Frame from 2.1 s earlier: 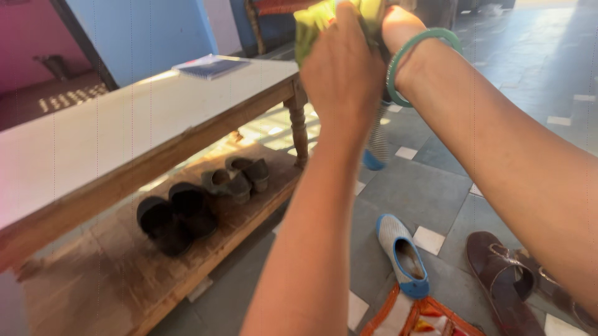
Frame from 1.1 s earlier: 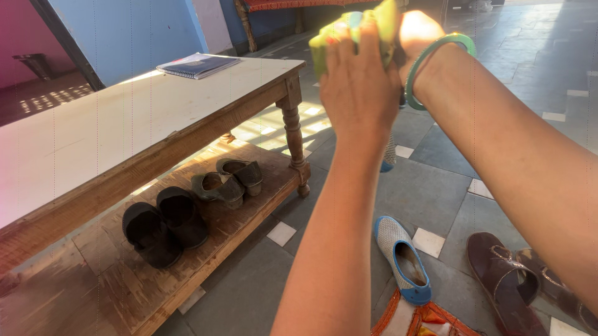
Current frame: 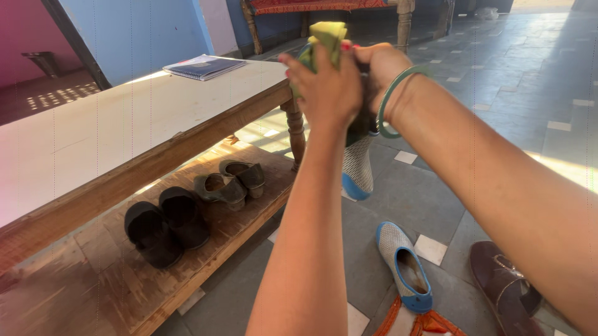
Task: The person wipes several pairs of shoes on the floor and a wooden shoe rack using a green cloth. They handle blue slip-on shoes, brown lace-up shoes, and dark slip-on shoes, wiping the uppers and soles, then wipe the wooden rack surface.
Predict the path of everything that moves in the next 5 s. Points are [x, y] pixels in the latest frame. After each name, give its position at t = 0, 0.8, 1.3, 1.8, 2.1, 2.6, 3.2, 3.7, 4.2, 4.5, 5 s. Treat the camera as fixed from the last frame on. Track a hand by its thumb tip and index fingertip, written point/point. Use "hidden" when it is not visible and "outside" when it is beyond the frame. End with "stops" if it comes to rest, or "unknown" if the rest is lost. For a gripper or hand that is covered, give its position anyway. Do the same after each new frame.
green cloth: [325, 45] [324, 69] [386, 54] [320, 90] [370, 68] [312, 80] [351, 80] [316, 121] [310, 128] [370, 167] [361, 176]
blue and grey mesh slip-on shoe: [358, 154] [356, 154] [412, 140] [344, 159] [387, 163] [346, 165] [380, 168] [355, 144] [343, 148] hidden hidden
left hand: [348, 51]/[320, 41] [321, 49]/[299, 44] [420, 61]/[395, 58] [309, 62]/[291, 56] [401, 70]/[373, 59] [312, 70]/[288, 60] [380, 82]/[356, 62] [288, 90]/[277, 85] [304, 76]/[295, 93] [363, 60]/[360, 76] [357, 131]/[321, 83]
right hand: [353, 47]/[338, 54] [341, 54]/[328, 67] [413, 29]/[400, 36] [335, 58]/[331, 69] [386, 37]/[375, 46] [327, 62]/[315, 70] [368, 56]/[358, 61] [314, 91]/[316, 107] [335, 89]/[334, 98] [352, 73]/[344, 81] [340, 101]/[337, 106]

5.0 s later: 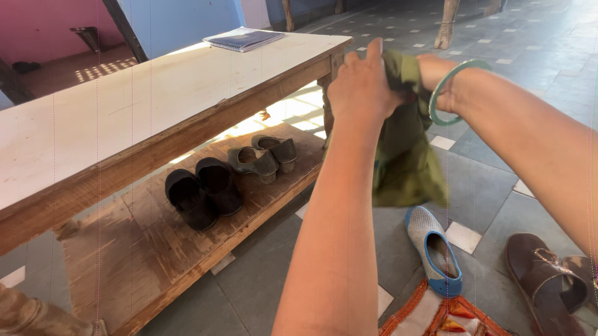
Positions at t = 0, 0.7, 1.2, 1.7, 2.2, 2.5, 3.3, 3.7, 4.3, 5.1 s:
green cloth: [406, 149] [405, 146] [361, 151] [380, 155] [395, 150] [383, 145] [391, 143] [373, 132] [405, 38] [404, 134]
blue and grey mesh slip-on shoe: hidden hidden [334, 105] hidden hidden hidden [310, 160] [352, 85] [382, 100] [383, 92]
left hand: [407, 102]/[373, 49] [392, 103]/[356, 73] [310, 109]/[270, 112] [339, 96]/[299, 109] [364, 80]/[365, 80] [352, 55]/[349, 73] [364, 74]/[354, 93] [334, 42]/[337, 68] [354, 27]/[353, 56] [353, 22]/[364, 46]
right hand: [390, 70]/[386, 76] [377, 77]/[373, 87] [372, 95]/[367, 75] [354, 133]/[348, 97] [367, 121]/[370, 101] [378, 95]/[377, 104] [383, 94]/[374, 104] [372, 88]/[353, 100] [417, 33]/[382, 51] [402, 82]/[371, 92]

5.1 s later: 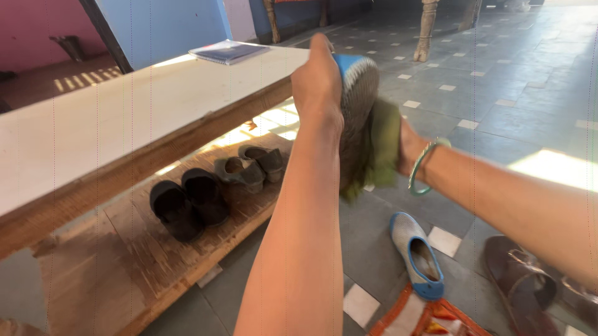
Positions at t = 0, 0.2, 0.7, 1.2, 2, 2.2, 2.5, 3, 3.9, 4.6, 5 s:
green cloth: [378, 145] [385, 143] [349, 98] [356, 176] [338, 187] [344, 201] [331, 205] [356, 248] [400, 248] [373, 233] [351, 246]
blue and grey mesh slip-on shoe: [355, 107] [363, 106] [353, 141] [351, 211] [343, 251] [349, 255] [355, 275] [329, 285] [358, 219] [359, 265] [369, 235]
left hand: [323, 45]/[335, 66] [327, 44]/[336, 69] [324, 96]/[328, 116] [329, 157]/[338, 172] [320, 173]/[340, 182] [324, 183]/[341, 193] [314, 188]/[336, 191] [347, 194]/[352, 207] [374, 258]/[373, 233] [361, 219]/[357, 199] [355, 255]/[348, 239]
right hand: [372, 97]/[345, 107] [377, 92]/[348, 107] [358, 100]/[338, 116] [350, 177]/[355, 167] [341, 207]/[346, 183] [344, 198]/[350, 185] [341, 215]/[336, 200] [353, 255]/[357, 209] [405, 244]/[402, 209] [369, 211]/[372, 211] [362, 287]/[371, 253]

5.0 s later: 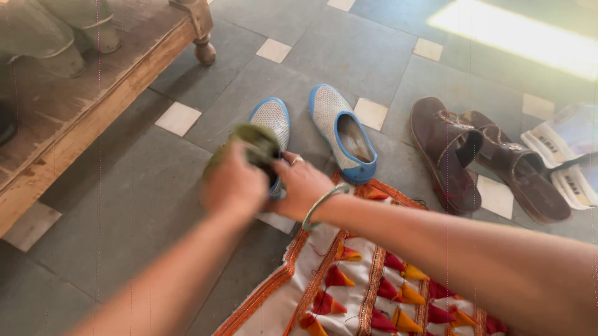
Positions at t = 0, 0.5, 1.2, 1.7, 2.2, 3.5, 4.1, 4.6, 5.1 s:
green cloth: [248, 149] [245, 146] [272, 130] [242, 139] [241, 142] [247, 179] [237, 141] outside [178, 143]
blue and grey mesh slip-on shoe: [270, 131] [274, 128] [236, 159] [260, 207] [253, 193] [242, 174] [258, 183] stops
left hand: [254, 161]/[243, 141] [272, 162]/[259, 147] [288, 143]/[282, 138] [277, 159]/[263, 142] [244, 149]/[239, 144] [261, 159]/[264, 147] [233, 29]/[193, 4] outside [150, 90]/[141, 61]
right hand: [267, 200]/[276, 156] [276, 201]/[275, 174] [277, 222]/[266, 198] [277, 221]/[272, 199] [274, 226]/[273, 202] [276, 223]/[274, 199] [222, 6]/[188, 46] [55, 96]/[83, 93] [131, 65]/[139, 95]

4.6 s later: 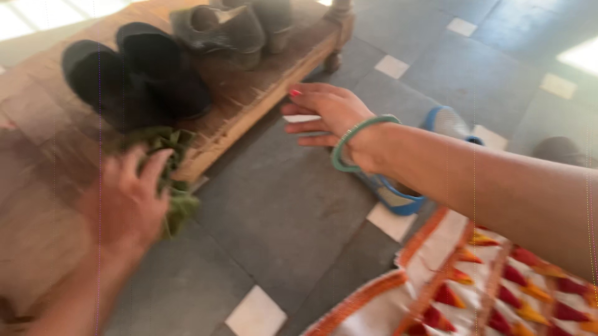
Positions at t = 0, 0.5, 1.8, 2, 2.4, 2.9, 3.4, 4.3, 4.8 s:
green cloth: [163, 173] [346, 142] [457, 170] [492, 151] [456, 127] [381, 96] [373, 74] [277, 112] [231, 171]
pair of olive-grey heeled shoes: [234, 30] [234, 30] [367, 89] [353, 107] [368, 146] [346, 184] stops
pair of black slip-on shoes: [136, 77] [136, 77] [136, 77] [136, 77] [136, 77] [136, 77] [242, 95] [247, 237] [234, 245]
left hand: [173, 184]/[179, 144] [341, 97]/[332, 73] [399, 148]/[387, 132] [379, 173]/[370, 162] [375, 198]/[368, 178] [205, 112]/[168, 65] [286, 132]/[259, 128] [287, 312]/[278, 293] [230, 285]/[228, 253]
right hand: [296, 92]/[293, 93] [331, 76]/[318, 100] [471, 160]/[444, 128] [485, 141]/[467, 104] [421, 107]/[418, 55] [394, 26]/[414, 2] outside [272, 53]/[276, 37] [189, 129]/[191, 99]

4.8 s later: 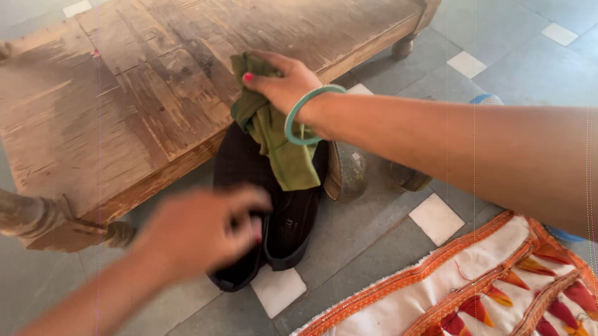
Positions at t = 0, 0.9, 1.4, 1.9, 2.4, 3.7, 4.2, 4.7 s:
green cloth: [273, 126] [141, 80] [155, 44] [213, 65] [202, 68] [238, 34] [182, 47] [219, 74]
left hand: [250, 228]/[254, 201] [214, 97]/[197, 79] [203, 57]/[197, 38] [256, 92]/[257, 69] [245, 90]/[242, 65] [277, 61]/[279, 41] [224, 62]/[220, 42] [249, 108]/[251, 82]
right hand: [245, 75]/[251, 49] [265, 91]/[272, 47] [276, 95]/[283, 51] [270, 96]/[273, 64] [295, 79]/[282, 52] [291, 73]/[287, 53] [286, 58]/[302, 36] [291, 61]/[306, 35]

